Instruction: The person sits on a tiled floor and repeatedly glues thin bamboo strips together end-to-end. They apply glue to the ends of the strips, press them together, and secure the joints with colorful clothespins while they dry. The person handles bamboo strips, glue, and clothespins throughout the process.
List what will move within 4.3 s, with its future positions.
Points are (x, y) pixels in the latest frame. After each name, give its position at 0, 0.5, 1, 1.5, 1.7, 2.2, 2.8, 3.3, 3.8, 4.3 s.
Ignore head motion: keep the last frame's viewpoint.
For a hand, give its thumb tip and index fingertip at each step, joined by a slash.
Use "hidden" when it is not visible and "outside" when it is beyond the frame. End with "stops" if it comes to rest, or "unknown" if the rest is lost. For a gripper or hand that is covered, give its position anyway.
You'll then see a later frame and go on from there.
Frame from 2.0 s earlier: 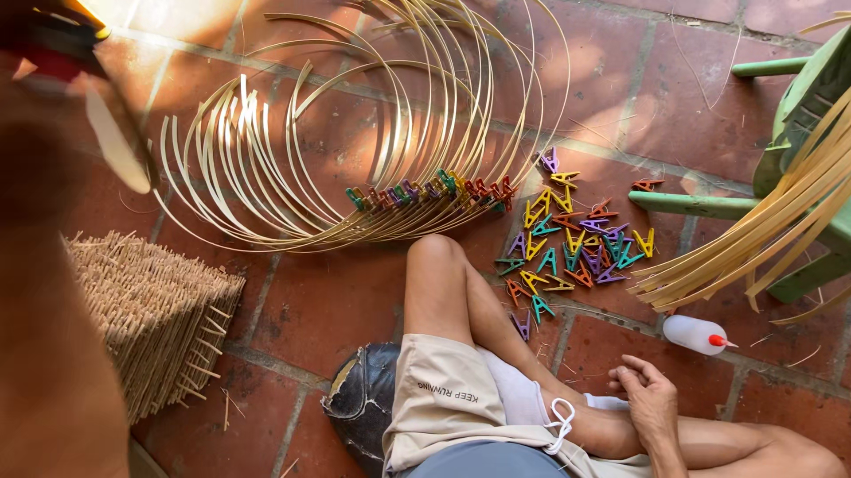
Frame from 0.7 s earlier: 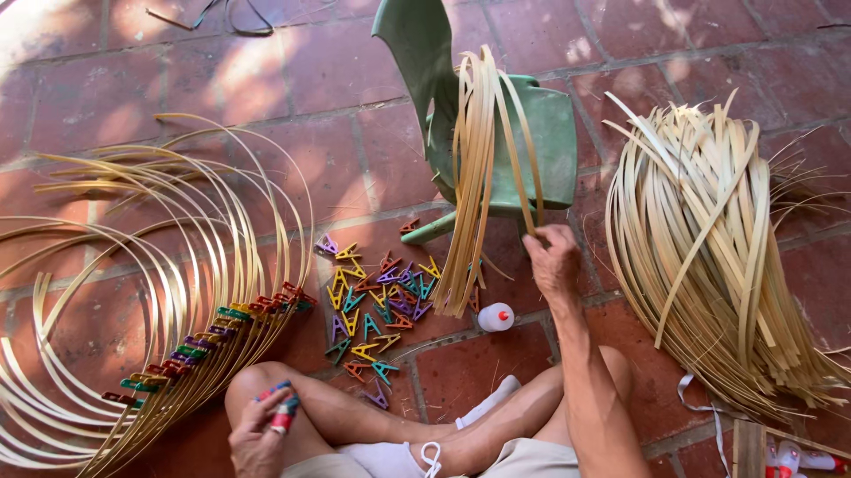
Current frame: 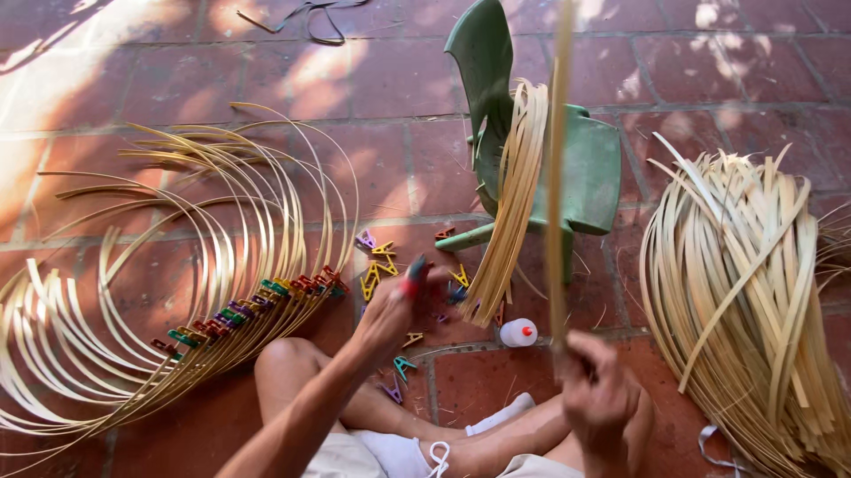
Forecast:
thin bamboo strip pair 2: (558, 212) (180, 110) (422, 296) (364, 353) (363, 355) (368, 359) (371, 366) (398, 400) (418, 406) (405, 400)
left hand: (418, 273)/(449, 277) outside (331, 418)/(339, 379) (351, 410)/(347, 368) (348, 409)/(347, 370) (354, 407)/(354, 373) (366, 414)/(355, 376) (397, 471)/(394, 411) (420, 472)/(415, 411) (415, 466)/(408, 406)
right hand: (559, 353)/(573, 346) (438, 443)/(445, 437) (422, 314)/(422, 288) (374, 317)/(374, 298) (374, 325)/(376, 305) (379, 339)/(381, 309) (378, 377)/(378, 320) (399, 437)/(399, 365) (444, 426)/(452, 370) (496, 326)/(533, 307)

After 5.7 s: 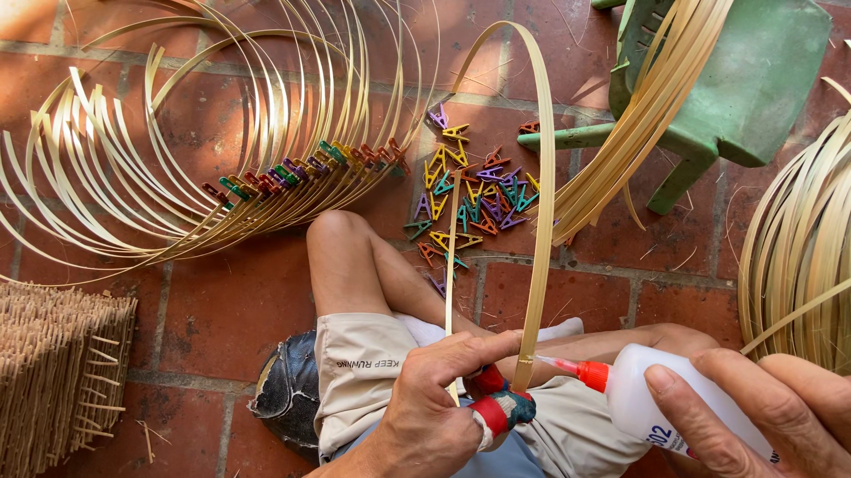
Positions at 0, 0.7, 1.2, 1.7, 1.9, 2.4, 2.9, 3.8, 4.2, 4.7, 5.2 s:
white glue bottle with red cap: (672, 401) (623, 258) (607, 250) stops
thin bamboo strip pair 2: (531, 339) (502, 335) (453, 325) (448, 337) (466, 337) (481, 335) (497, 348) (438, 348) (456, 349) (493, 359) (527, 251)
teal clothespin: hidden hidden hidden hidden hidden (501, 260) (513, 388) (473, 398) (486, 404) (520, 402) (519, 417)
orange clothespin: hidden hidden hidden hidden hidden hidden hidden hidden hidden (605, 260) (394, 387)
left hand: (512, 407)/(533, 338) (494, 393)/(499, 334) (449, 412)/(448, 347) (444, 437)/(443, 374) (453, 438)/(457, 379) (469, 399)/(479, 347) (482, 413)/(497, 355) (419, 429)/(417, 368) (434, 450)/(447, 386) (468, 428)/(478, 372) (449, 427)/(457, 411)
right hand: (679, 429)/(655, 383) (608, 255)/(645, 235) (501, 280)/(503, 268) (445, 259)/(460, 246) (464, 261)/(471, 255) (491, 263)/(501, 250) (533, 417)/(501, 371) (481, 233)/(483, 223) (481, 239)/(482, 227) (629, 267)/(617, 237) (413, 410)/(368, 341)

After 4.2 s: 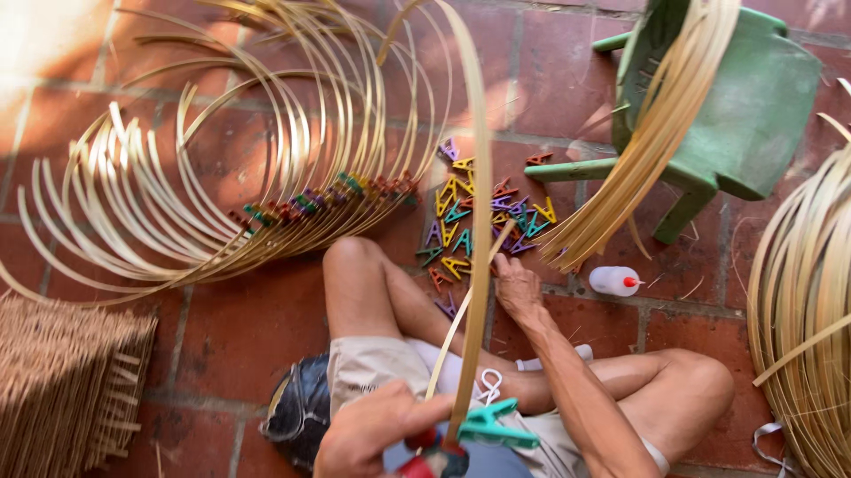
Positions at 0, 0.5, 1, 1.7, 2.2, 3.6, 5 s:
thin bamboo strip pair 2: (468, 372) (497, 384) (523, 285) outside (211, 239) (231, 244) (231, 244)
thin bamboo strip pair 3: hidden hidden hidden hidden hidden (667, 135) (748, 128)
teal clothespin: (496, 426) (529, 426) (528, 439) (35, 94) (224, 235) hidden hidden
orange clothespin: hidden (606, 291) (406, 406) outside (215, 215) (233, 226) (233, 226)
left hand: (445, 471)/(459, 408) (479, 450)/(488, 395) (460, 448)/(469, 432) outside/(1, 187) (227, 218)/(231, 216) (398, 315)/(401, 299) (422, 289)/(436, 277)
right hand: (490, 266)/(491, 255) (630, 297)/(618, 269) (428, 427)/(386, 361) (551, 309)/(548, 299) (539, 322)/(540, 313) (603, 183)/(617, 195) (615, 203)/(624, 190)

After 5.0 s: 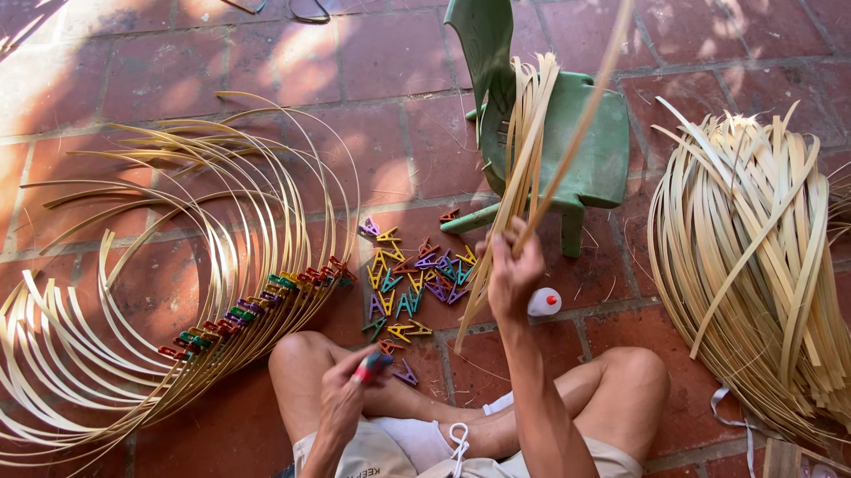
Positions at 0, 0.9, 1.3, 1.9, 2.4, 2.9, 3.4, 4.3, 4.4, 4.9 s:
white glue bottle with red cap: (544, 303) (544, 303) (544, 303) (544, 303) (544, 303) (544, 303) (544, 303) (570, 389) (563, 396) (582, 402)
thin bamboo strip pair 3: (565, 159) (197, 260) (509, 304) (396, 358) (397, 360) (436, 400) (441, 408) (460, 394) (465, 394) (469, 395)
left hand: (369, 357)/(380, 341) outside/(10, 46) (403, 411)/(403, 364) (390, 412)/(385, 369) (388, 406)/(388, 371) (437, 450)/(425, 400) (443, 456)/(436, 403) (464, 440)/(457, 387) (468, 443)/(462, 389) (475, 443)/(474, 377)
right hand: (499, 236)/(503, 224) (474, 384)/(472, 365) (519, 350)/(504, 332) (399, 285)/(392, 277) (404, 347)/(394, 291) (438, 417)/(410, 342) (543, 314)/(555, 303) (550, 410)/(567, 352) (547, 417)/(550, 361) (575, 433)/(552, 374)

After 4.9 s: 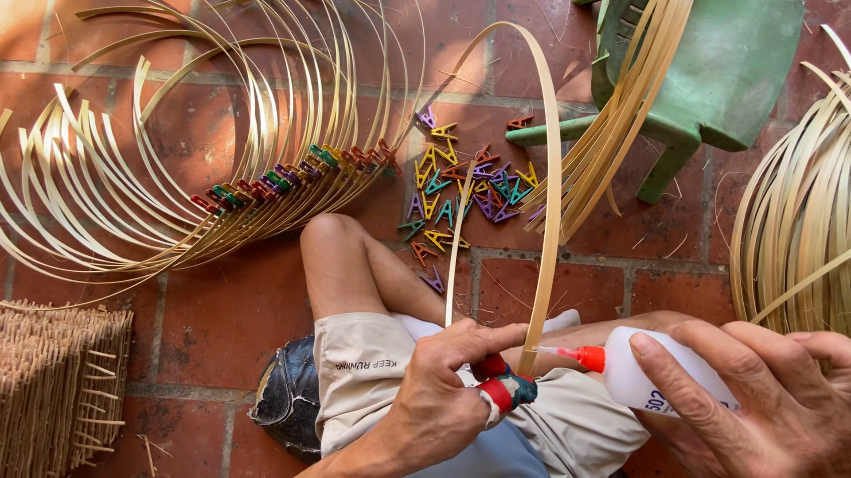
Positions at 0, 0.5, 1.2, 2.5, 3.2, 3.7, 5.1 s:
white glue bottle with red cap: (658, 376) (662, 383) (601, 258) (594, 254) stops
thin bamboo strip pair 3: (533, 339) (534, 338) (467, 325) (487, 324) (441, 312) (466, 309) outside
purple clothespin: hidden hidden hidden (506, 355) (473, 353) (497, 340) hidden
left hand: (528, 390)/(547, 322) (522, 393)/(540, 332) (467, 375)/(470, 320) (479, 381)/(487, 333) (440, 380)/(443, 342) (456, 365)/(454, 342) outside
right hand: (644, 407)/(644, 341) (655, 400)/(633, 354) (588, 252)/(626, 244) (531, 374)/(506, 342) (478, 211)/(475, 201) (518, 189)/(516, 169) (516, 283)/(517, 275)

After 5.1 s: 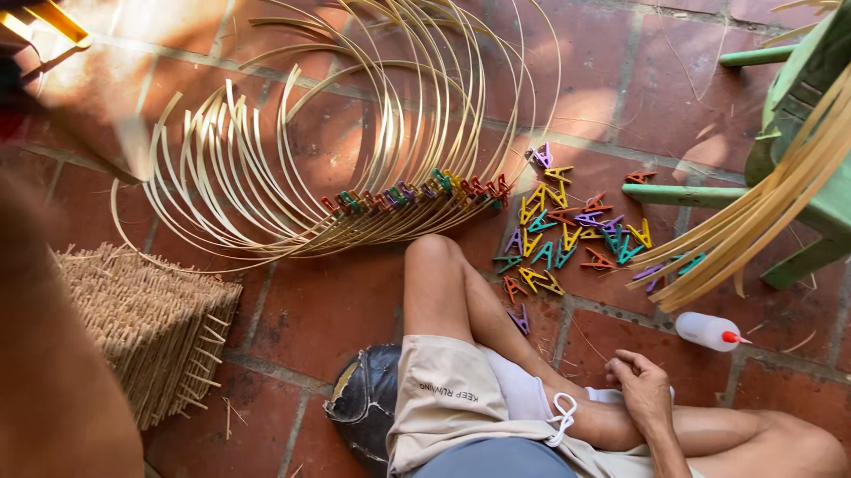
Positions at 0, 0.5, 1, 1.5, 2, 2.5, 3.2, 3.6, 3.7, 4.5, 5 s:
bundle of clipped bamboo strips: (410, 204) (410, 204) (418, 191) (483, 148) (495, 150) stops
thin bamboo strip pair 3: (100, 139) (286, 229) hidden hidden hidden hidden hidden hidden hidden hidden hidden
thin bamboo strip pair 4: hidden hidden hidden hidden hidden (802, 186) outside outside (743, 268) (675, 413) (606, 379)
left hand: (72, 89)/(65, 109) (304, 194)/(305, 204) (344, 207)/(347, 199) (422, 177)/(423, 167) (457, 263)/(456, 248) (530, 339)/(534, 322) (558, 347)/(570, 332) (655, 144)/(700, 171) outside (569, 446)/(589, 393) (554, 424)/(570, 378)
right hand: (611, 349)/(610, 340) (484, 257)/(485, 248) (464, 181)/(463, 168) (528, 126)/(523, 124) (742, 266)/(756, 267) (734, 238)/(735, 247) (834, 256)/(827, 257) (656, 395)/(666, 391) (608, 412)/(620, 409) (766, 257)/(731, 236) (736, 194)/(704, 188)

